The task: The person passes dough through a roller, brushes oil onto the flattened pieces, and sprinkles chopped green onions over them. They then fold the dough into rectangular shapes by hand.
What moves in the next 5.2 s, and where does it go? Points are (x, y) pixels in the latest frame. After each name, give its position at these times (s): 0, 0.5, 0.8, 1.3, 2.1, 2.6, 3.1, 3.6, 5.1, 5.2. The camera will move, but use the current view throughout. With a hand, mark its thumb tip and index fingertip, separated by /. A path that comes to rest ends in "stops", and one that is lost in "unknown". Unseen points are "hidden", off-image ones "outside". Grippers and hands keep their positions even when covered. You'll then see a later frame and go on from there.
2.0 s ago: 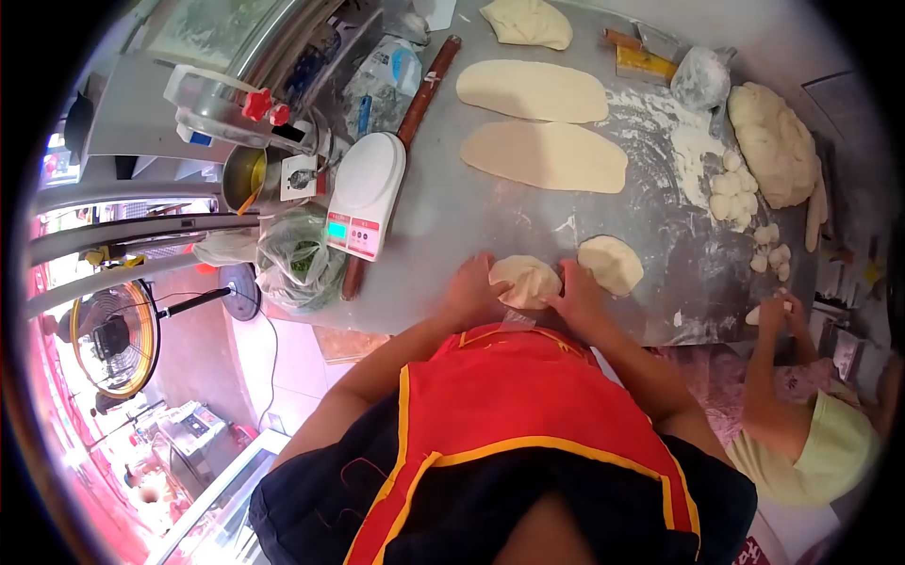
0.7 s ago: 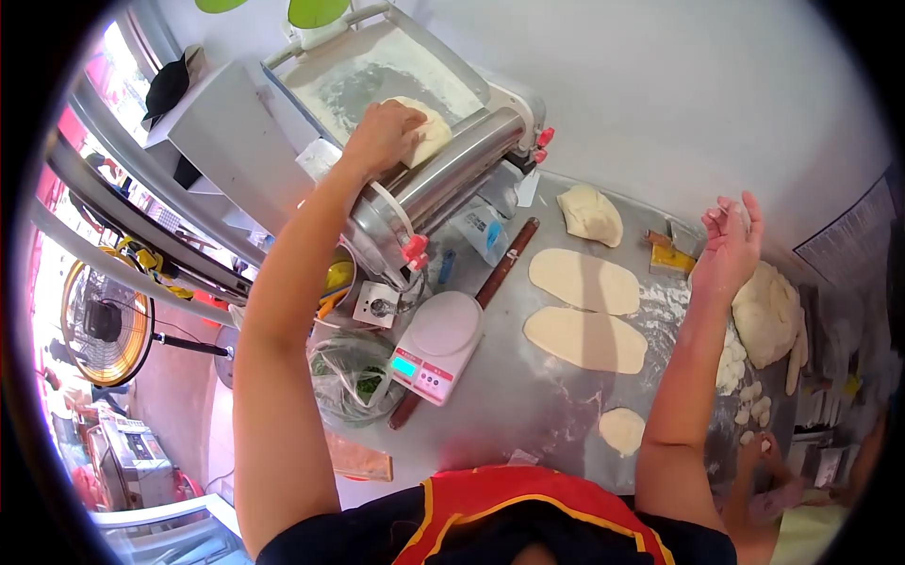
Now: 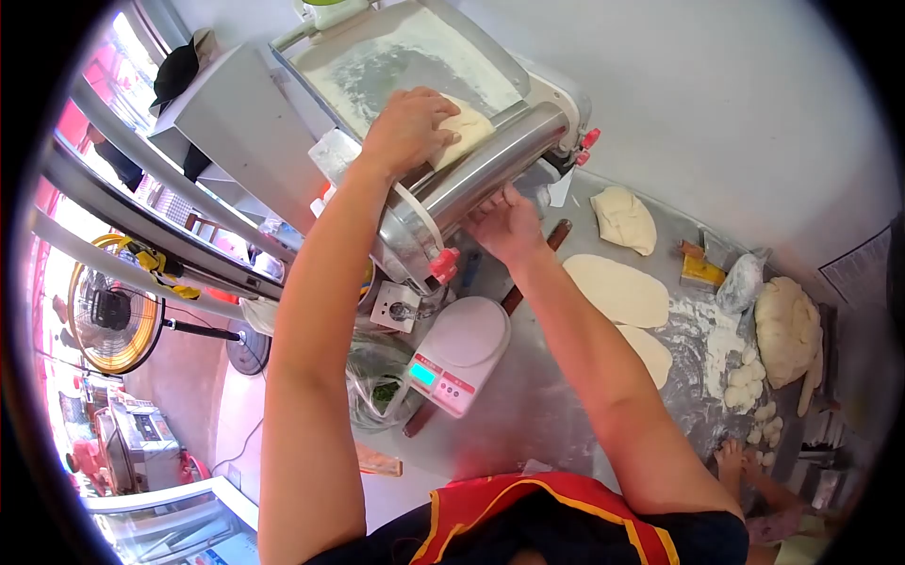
dough piece: (461, 131) (466, 133) (491, 204) (504, 209) (512, 222) (533, 229) (540, 249) (552, 284) (586, 409) (586, 409)
dough piece: (647, 445) (647, 445) (647, 445) (647, 445) (647, 445) (647, 445) (647, 445) (647, 445) (694, 460) (701, 444)
left hand: (451, 137)/(453, 112) (450, 129)/(446, 110) (459, 134)/(450, 111) (458, 139)/(457, 119) (443, 107)/(451, 102) (557, 315)/(565, 310) (521, 232)/(518, 202) (470, 217)/(521, 209) (628, 466)/(626, 460) (646, 451)/(642, 456)
right hand: (503, 177)/(478, 176) (512, 180)/(490, 175) (507, 191)/(495, 185) (522, 218)/(513, 210) (554, 254)/(543, 242) (588, 271)/(569, 255) (604, 287)/(590, 274) (618, 331)/(608, 314) (693, 453)/(701, 454) (704, 433)/(713, 435)

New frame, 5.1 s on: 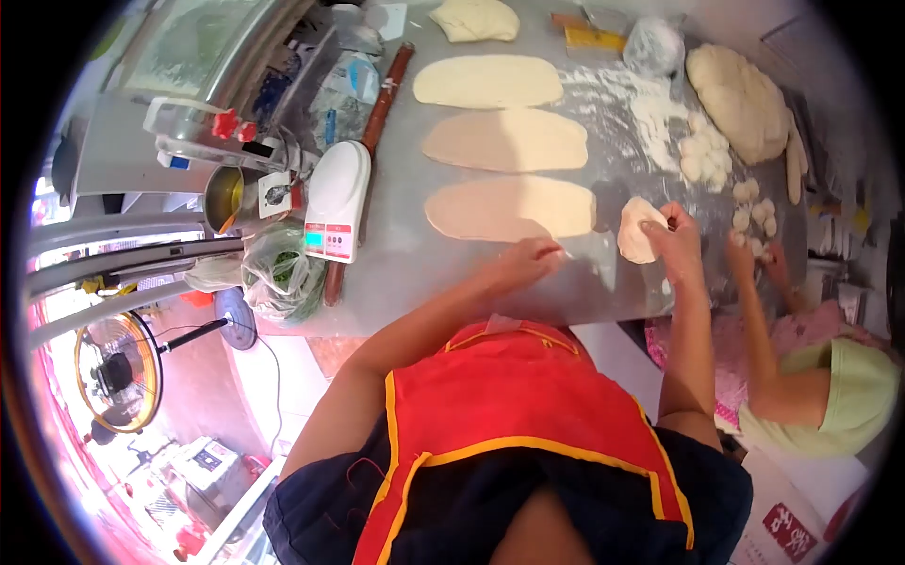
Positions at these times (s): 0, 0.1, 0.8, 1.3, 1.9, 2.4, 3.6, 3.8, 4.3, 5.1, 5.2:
dough piece: (641, 230) (625, 196) (207, 40) (223, 34) (230, 34) (247, 38) (303, 67) (301, 68) (325, 70) (344, 78) (351, 83)
left hand: (560, 259)/(562, 255) (568, 231)/(576, 244) (188, 45)/(175, 46) (203, 37)/(191, 37) (216, 36)/(207, 31) (210, 34)/(212, 24) (217, 43)/(216, 37) (218, 43)/(219, 37) (203, 25)/(207, 20) (299, 64)/(294, 45) (296, 57)/(295, 38)
right hand: (643, 227)/(655, 227) (633, 188)/(648, 188) (351, 56)/(359, 34) (314, 63)/(316, 56) (285, 42)/(268, 59) (283, 46)/(273, 54) (336, 76)/(337, 68) (345, 75)/(343, 66) (370, 76)/(369, 68) (410, 81)/(408, 72) (427, 97)/(425, 87)

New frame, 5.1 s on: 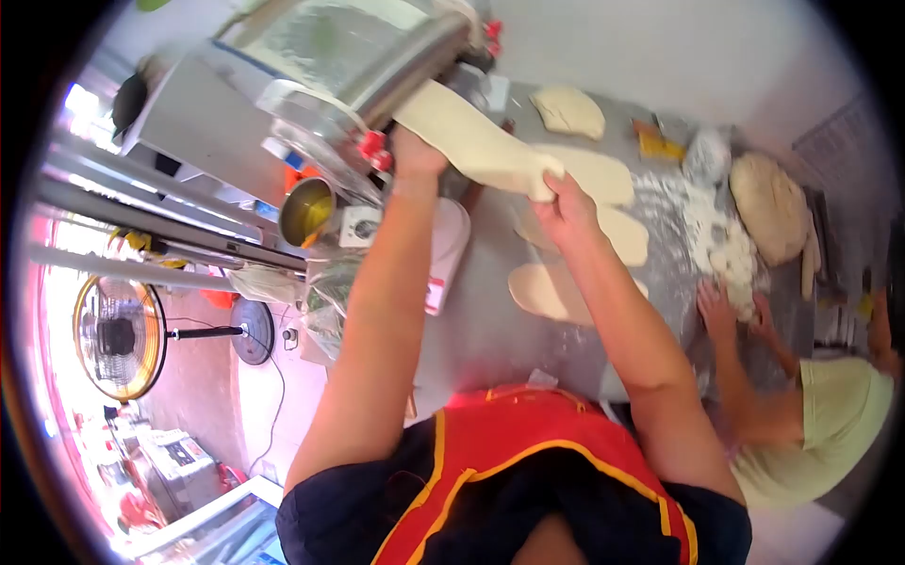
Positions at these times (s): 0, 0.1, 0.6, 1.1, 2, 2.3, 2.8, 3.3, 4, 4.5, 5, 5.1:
dough piece: (475, 141) (481, 149) (577, 337) (569, 348) (573, 355) stops
metal oil pot: (308, 212) (308, 212) (308, 212) (308, 212) (308, 212) (305, 218) (304, 217) (288, 261) (503, 261) (530, 251) (532, 213) (532, 207)
orange and blue pastry brush: (311, 236) (311, 236) (311, 236) (311, 236) (311, 236) (311, 236) (311, 236) (303, 297) (522, 274) (548, 244) (585, 200) (586, 191)
left hand: (440, 113)/(434, 92) (443, 106)/(439, 86) (528, 323)/(537, 314) (521, 346)/(517, 338) (287, 262)/(284, 262) (286, 236)/(293, 246) (293, 240)/(296, 248) (265, 285)/(272, 292) (457, 266)/(452, 281) (488, 251)/(481, 261) (496, 217)/(490, 232) (495, 215)/(489, 231)
right hand: (546, 168)/(540, 157) (554, 185)/(549, 175) (645, 345)/(639, 336) (637, 357)/(633, 348) (558, 323)/(566, 290) (376, 264)/(371, 234) (339, 243)/(335, 222) (310, 322)/(291, 303) (531, 280)/(526, 268) (554, 248)/(547, 236) (606, 192)/(601, 189) (615, 188)/(609, 185)

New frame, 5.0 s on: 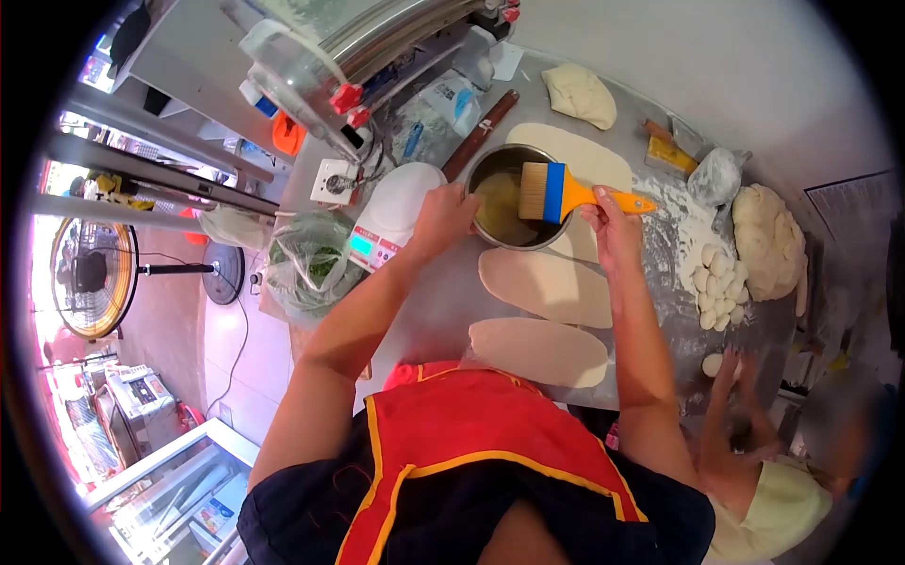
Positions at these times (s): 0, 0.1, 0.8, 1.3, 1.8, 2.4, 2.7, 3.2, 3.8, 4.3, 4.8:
metal oil pot: (515, 198) (516, 193) (485, 208) (471, 225) (455, 234) (447, 224) (443, 223) (441, 225) (419, 210) (429, 207) (402, 204)
orange and blue pastry brush: (577, 195) (580, 185) (631, 202) (603, 286) (586, 353) (543, 364) (487, 357) (624, 362) (541, 281) (639, 326) (494, 194)
left hand: (474, 195)/(466, 210) (474, 192)/(466, 209) (436, 217)/(431, 236) (421, 236)/(420, 254) (404, 243)/(406, 257) (396, 229)/(390, 243) (392, 225)/(393, 236) (388, 227)/(393, 237) (366, 221)/(375, 225) (378, 219)/(382, 229) (351, 217)/(357, 227)
right hand: (602, 191)/(597, 186) (613, 188)/(607, 184) (644, 205)/(641, 209) (621, 288)/(620, 288) (607, 353)/(606, 350) (534, 371)/(545, 356) (481, 360)/(486, 352) (635, 362)/(635, 359) (549, 274)/(547, 276) (654, 320)/(653, 319) (499, 201)/(500, 192)

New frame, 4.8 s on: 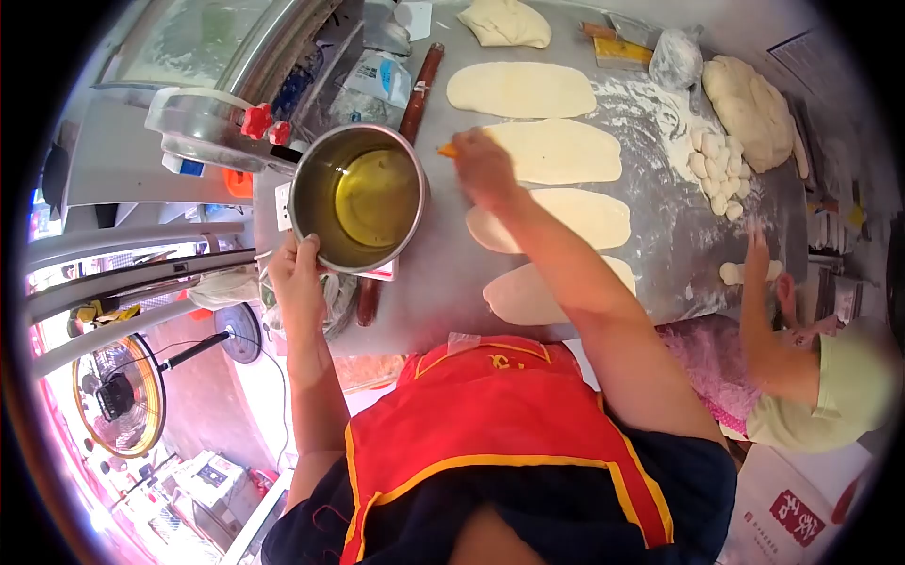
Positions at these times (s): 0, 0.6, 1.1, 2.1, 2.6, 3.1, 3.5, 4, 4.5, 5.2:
metal oil pot: (358, 198) (361, 193) (374, 181) (390, 169) (362, 185) (312, 256) (231, 278) (233, 220) (240, 216) (240, 216)
orange and blue pastry brush: (452, 150) (642, 162) (540, 70) (613, 99) (434, 111) (422, 133) (252, 202) stops
left hand: (311, 233)/(322, 240) (318, 230)/(327, 241) (330, 218)/(332, 238) (342, 205)/(337, 232) (319, 224)/(320, 247) (281, 296)/(288, 318) (218, 320)/(230, 323) (227, 255)/(236, 258) (230, 249)/(231, 256) (433, 275)/(419, 251)
right hand: (461, 154)/(457, 145) (657, 156)/(655, 158) (533, 67)/(532, 55) (624, 79)/(619, 87) (432, 97)/(426, 91) (319, 133)/(320, 131) (249, 212)/(250, 185) (393, 165)/(390, 150) (397, 89)/(395, 85) (378, 81)/(370, 76)

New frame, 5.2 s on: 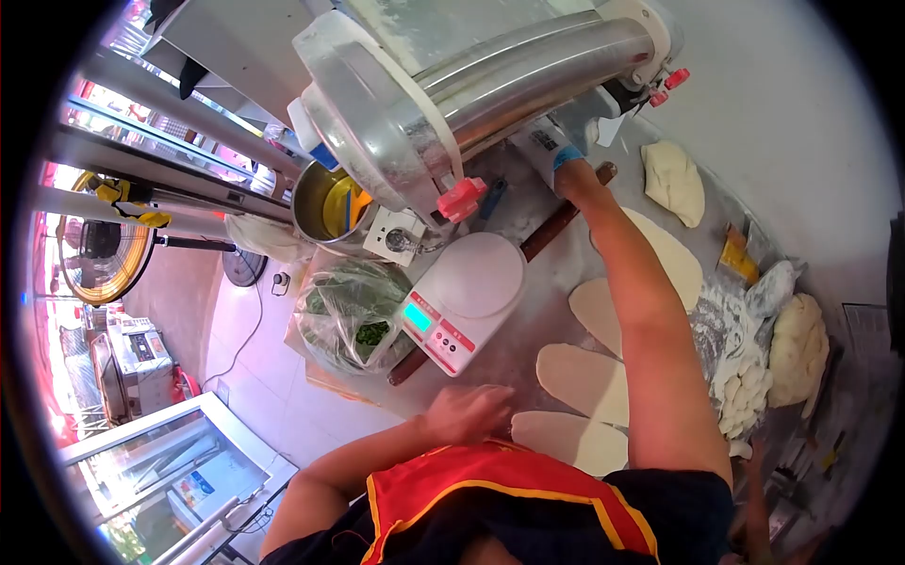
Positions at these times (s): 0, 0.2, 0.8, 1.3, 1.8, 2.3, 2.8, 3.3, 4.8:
left hand: (505, 415)/(509, 393) (527, 395)/(534, 377) (543, 337)/(544, 311) (548, 334)/(553, 312) (548, 336)/(552, 313) (549, 336)/(553, 315) (552, 335)/(555, 316) (551, 336)/(555, 317) (539, 337)/(543, 323)
right hand: (550, 173)/(544, 158) (558, 171)/(553, 160) (654, 248)/(651, 243) (700, 286)/(701, 280) (699, 342)/(703, 336) (680, 362)/(680, 357) (646, 403)/(646, 397) (624, 412)/(625, 403) (585, 184)/(582, 181)

